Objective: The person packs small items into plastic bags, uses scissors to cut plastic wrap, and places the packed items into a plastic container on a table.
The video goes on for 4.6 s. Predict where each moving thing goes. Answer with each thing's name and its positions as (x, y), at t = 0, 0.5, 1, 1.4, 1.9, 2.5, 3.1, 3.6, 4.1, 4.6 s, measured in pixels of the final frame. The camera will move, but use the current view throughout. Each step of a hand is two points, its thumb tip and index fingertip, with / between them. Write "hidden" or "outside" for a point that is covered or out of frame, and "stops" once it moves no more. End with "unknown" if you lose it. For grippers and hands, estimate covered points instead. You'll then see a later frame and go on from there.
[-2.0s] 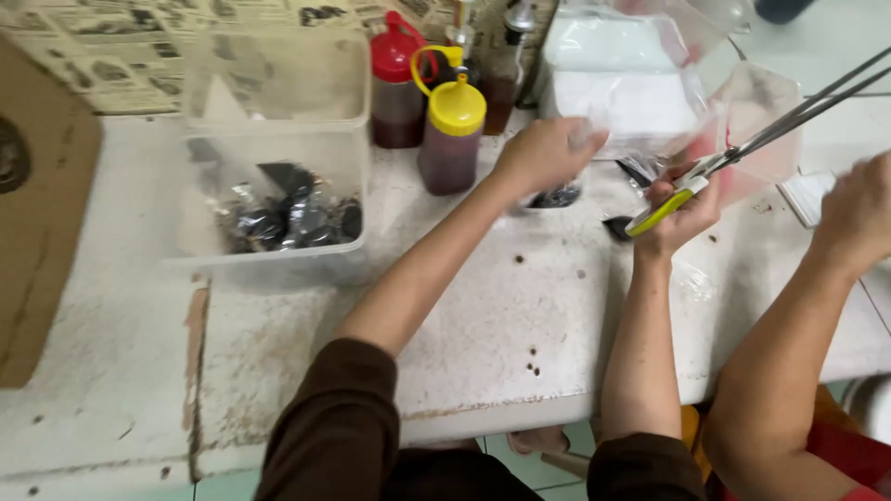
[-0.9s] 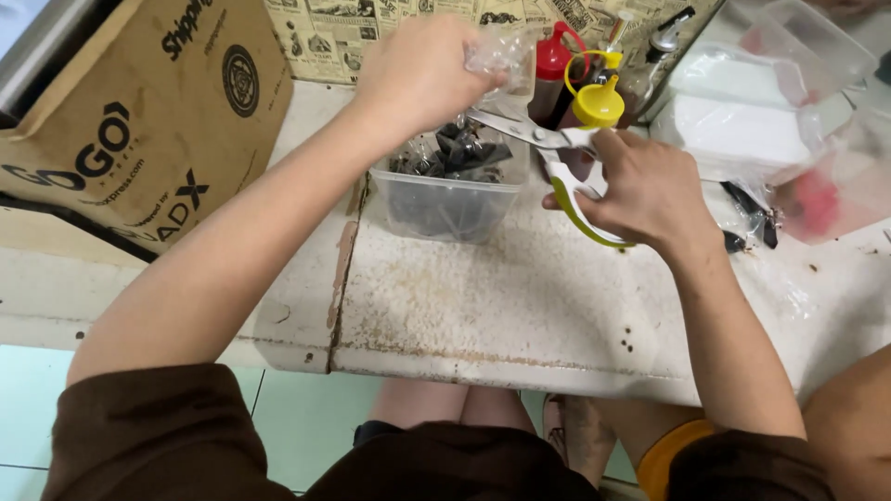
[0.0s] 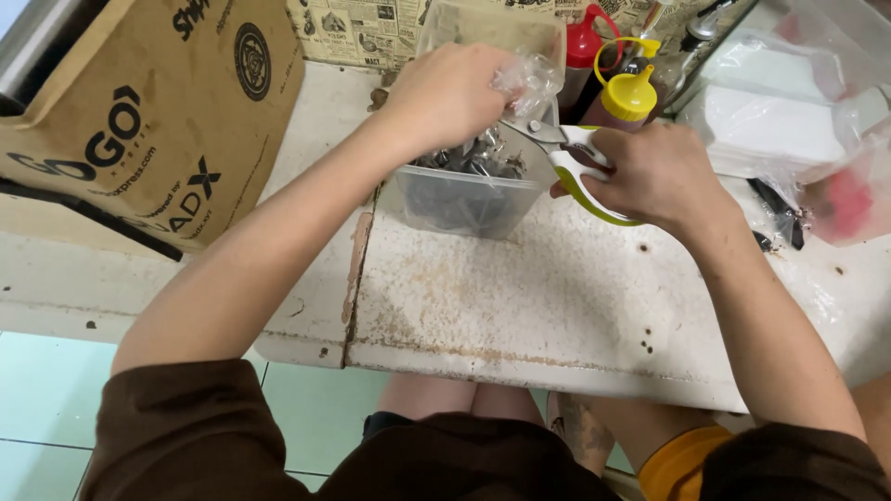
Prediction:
white and green scissors: (548, 134) (595, 126) (604, 245) (598, 222) stops
wad of clear plastic scraps: (529, 81) (552, 53) (378, 222) (540, 286) (535, 281) (534, 279) stops
left hand: (511, 92)/(510, 114) (563, 60)/(590, 45) (382, 216)/(401, 216) (565, 295)/(542, 297) (569, 253)/(551, 272) (565, 250)/(546, 266) (569, 247)/(546, 261) (569, 247)/(544, 259) (569, 244)/(540, 257) (570, 243)/(538, 254)
right hand: (561, 184)/(609, 170) (583, 166)/(633, 167) (626, 280)/(633, 257) (745, 167)/(677, 150) (773, 185)/(721, 132) (771, 186)/(714, 131) (733, 178)/(689, 158) (668, 183)/(657, 179) stops

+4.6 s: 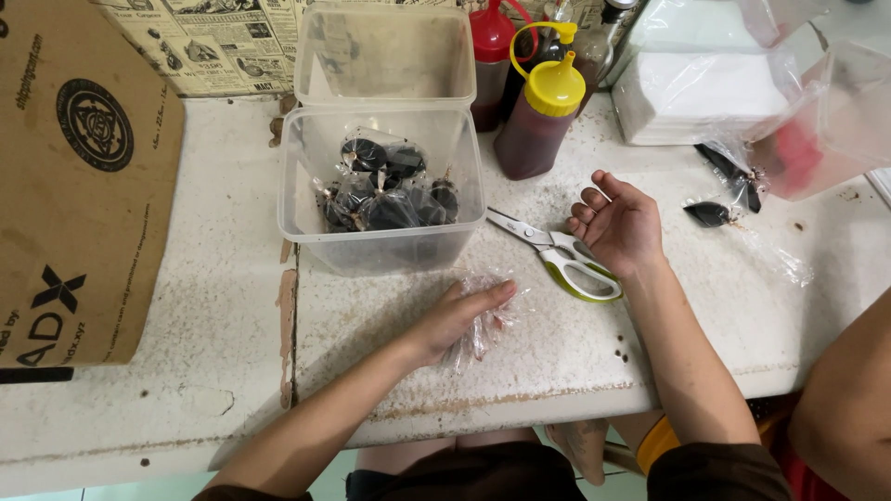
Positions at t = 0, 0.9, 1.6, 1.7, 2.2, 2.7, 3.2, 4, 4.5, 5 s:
left hand: (513, 287)/(484, 293) (513, 286)/(479, 290) (516, 284)/(476, 290) (515, 282)/(475, 289) (518, 282)/(472, 289) (518, 281)/(467, 289) (522, 278)/(464, 286) (518, 270)/(451, 284) stops
right hand: (607, 179)/(594, 177) (610, 178)/(596, 175) (608, 179)/(595, 177) (608, 179)/(595, 177) (607, 179)/(595, 177) (607, 179)/(594, 177) (608, 179)/(596, 176) (602, 180)/(589, 178) (601, 180)/(589, 178) (686, 159)/(684, 158)

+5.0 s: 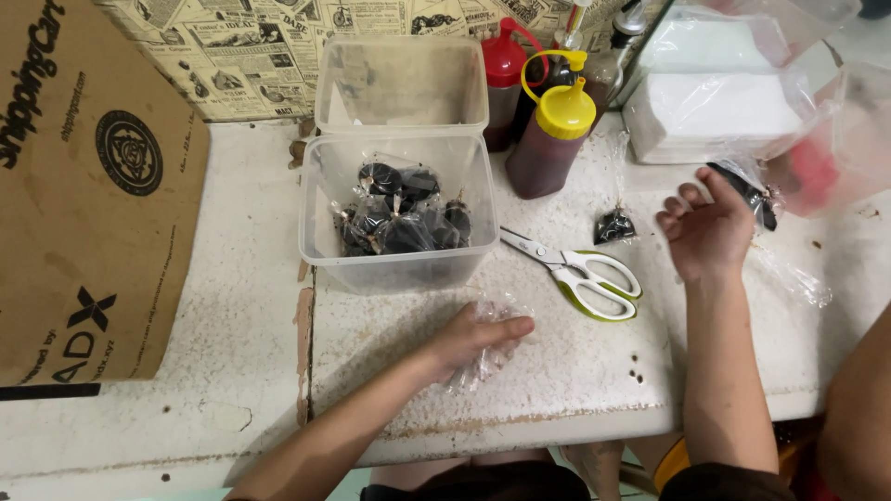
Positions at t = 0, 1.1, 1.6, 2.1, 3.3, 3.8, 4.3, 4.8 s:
wad of clear plastic scraps: (487, 345) (483, 334) (488, 335) (488, 336) (489, 307) stops
small dark sauce packet: hidden (717, 226) (688, 183) (625, 216) (541, 339) (543, 339) (534, 327) (526, 322)
small dark sauce packet: (613, 225) (613, 225) (613, 225) (605, 226) (516, 354) (519, 359) (513, 353) (511, 353)
left hand: (527, 326)/(475, 300) (520, 299)/(526, 333) (524, 309)/(522, 337) (537, 318)/(526, 332) (516, 304)/(525, 295) (525, 318)/(512, 314) (520, 307)/(508, 303) (524, 305)/(509, 308)
right hand: (705, 182)/(704, 181) (740, 225)/(765, 196) (692, 186)/(689, 176) (613, 154)/(635, 171) (505, 315)/(509, 338) (504, 322)/(504, 339) (497, 338)/(515, 340) (500, 340)/(506, 337)

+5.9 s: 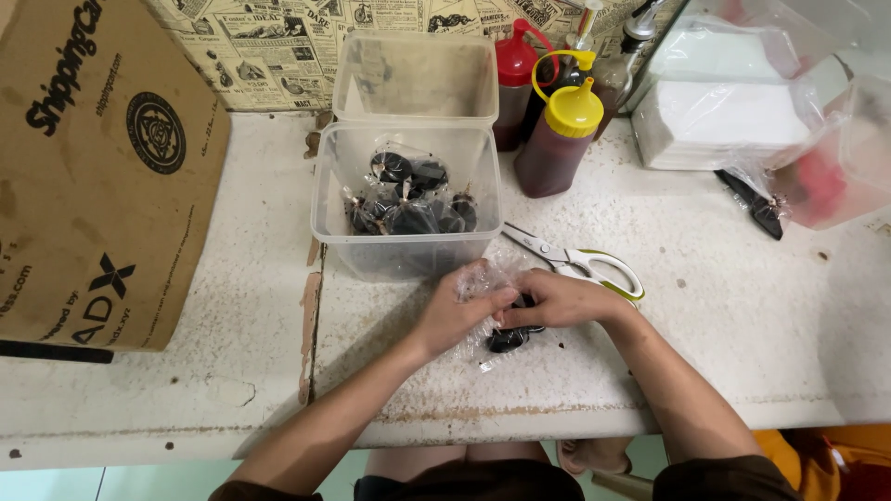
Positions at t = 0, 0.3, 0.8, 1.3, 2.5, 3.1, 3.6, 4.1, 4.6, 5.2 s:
white and green scissors: (557, 255) (557, 255) (557, 255) (561, 259) (547, 177) (476, 176) (488, 185) (491, 183) (575, 178) (547, 190)
wad of clear plastic scraps: (486, 289) (486, 290) (492, 305) (428, 276) (393, 81) (432, 120) (450, 130) (482, 107) (553, 252) (542, 321)
small dark sauce packet: (525, 309) (524, 310) (502, 316) (471, 325) (371, 171) (379, 189) hidden hidden hidden hidden
small dark sauce packet: (508, 338) (508, 339) (508, 332) (522, 318) (413, 178) (416, 181) hidden hidden hidden hidden
left hand: (523, 292)/(507, 294) (525, 290)/(508, 293) (510, 339)/(509, 298) (471, 308)/(478, 271) (418, 113)/(404, 125) (381, 120)/(399, 140) (396, 129)/(411, 155) (437, 129)/(482, 124) (582, 280)/(577, 280) (578, 316)/(559, 341)
right hand: (494, 322)/(503, 324) (497, 325)/(504, 326) (493, 329)/(500, 304) (564, 280)/(577, 256) (560, 235)/(609, 191) (516, 214)/(556, 207) (519, 218)/(573, 208) (502, 228)/(554, 209) (559, 204)/(569, 206) (526, 227)/(533, 234)

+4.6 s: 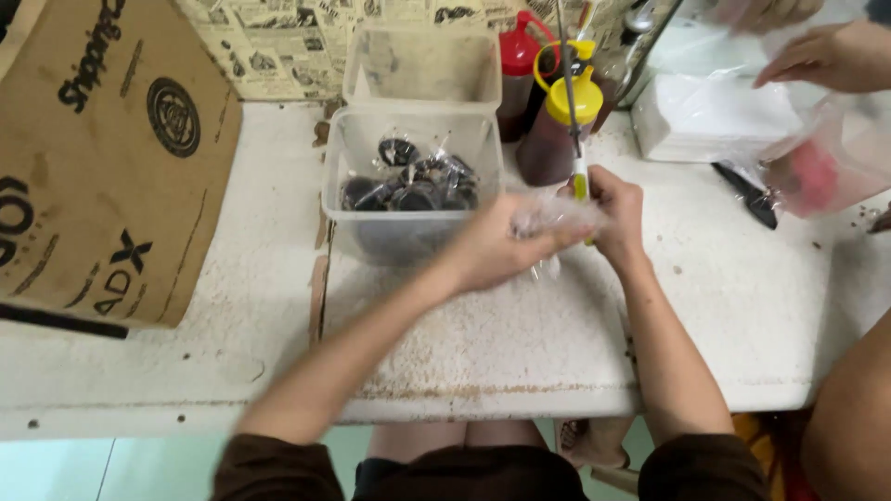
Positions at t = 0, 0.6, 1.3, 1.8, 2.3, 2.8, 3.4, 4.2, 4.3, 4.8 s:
white and green scissors: (578, 160) (552, 167) (623, 209) (593, 215) (581, 220) (581, 220) (581, 220) (615, 232) (653, 219) (530, 165)
wad of clear plastic scraps: (557, 223) (545, 298) (544, 301) (554, 303) (551, 309) (539, 286) (565, 169) (373, 63) (381, 68) (458, 70)
pair of dark sauce packets: (749, 195) (749, 195) (749, 195) (749, 195) (733, 182) (721, 170) (537, 253) (378, 167) (378, 170) (421, 181)
left hand: (585, 248)/(579, 251) (580, 292)/(561, 317) (586, 301)/(577, 305) (588, 309)/(570, 319) (585, 311)/(587, 310) (576, 282)/(579, 280) (574, 227)/(573, 169) (395, 91)/(374, 104) (407, 91)/(371, 110) (413, 98)/(432, 120)
right hand: (562, 190)/(572, 191) (530, 209)/(537, 217) (643, 228)/(623, 214) (632, 235)/(625, 214) (784, 148)/(773, 155) (752, 133)/(756, 123) (554, 188)/(632, 116) (659, 261)/(666, 261) (681, 249)/(687, 234) (532, 234)/(592, 204)

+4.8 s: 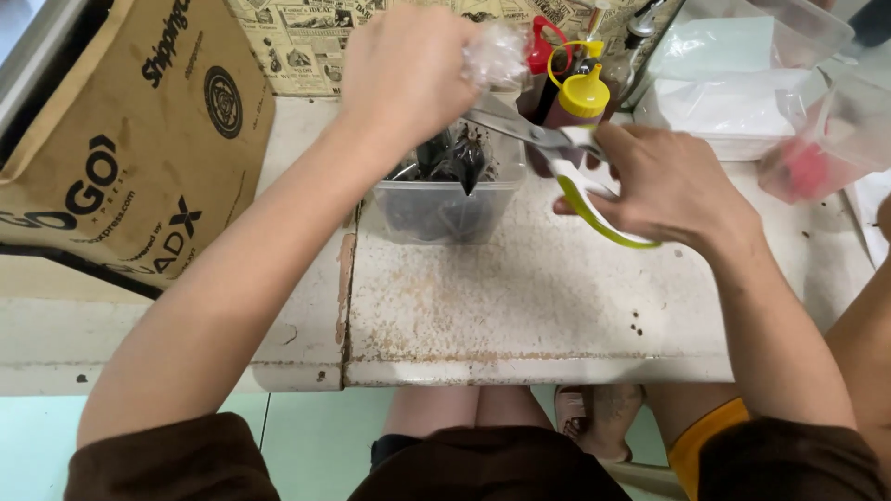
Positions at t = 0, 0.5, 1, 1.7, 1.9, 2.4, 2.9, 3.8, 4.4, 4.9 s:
white and green scissors: (554, 142) (532, 138) (523, 133) (602, 166) (602, 188) (579, 198) (582, 190) stops
wad of clear plastic scraps: (494, 53) (493, 60) (520, 76) (555, 293) (543, 272) (539, 260) (540, 263) (543, 246) (536, 244) (539, 259)
left hand: (452, 79)/(469, 97) (456, 83)/(460, 90) (502, 92)/(489, 111) (593, 269)/(585, 282) (568, 234)/(555, 261) (554, 226)/(564, 242) (538, 209)/(555, 218) (514, 207)/(564, 222) (507, 203)/(555, 221) (518, 222)/(535, 235)
right hand: (555, 204)/(609, 179) (535, 192)/(593, 181) (532, 173)/(581, 172) (614, 197)/(620, 189) (641, 207)/(645, 186) (615, 210)/(609, 197) (532, 310)/(510, 224) (528, 258)/(531, 236) (534, 234)/(520, 217) (525, 290)/(530, 231)

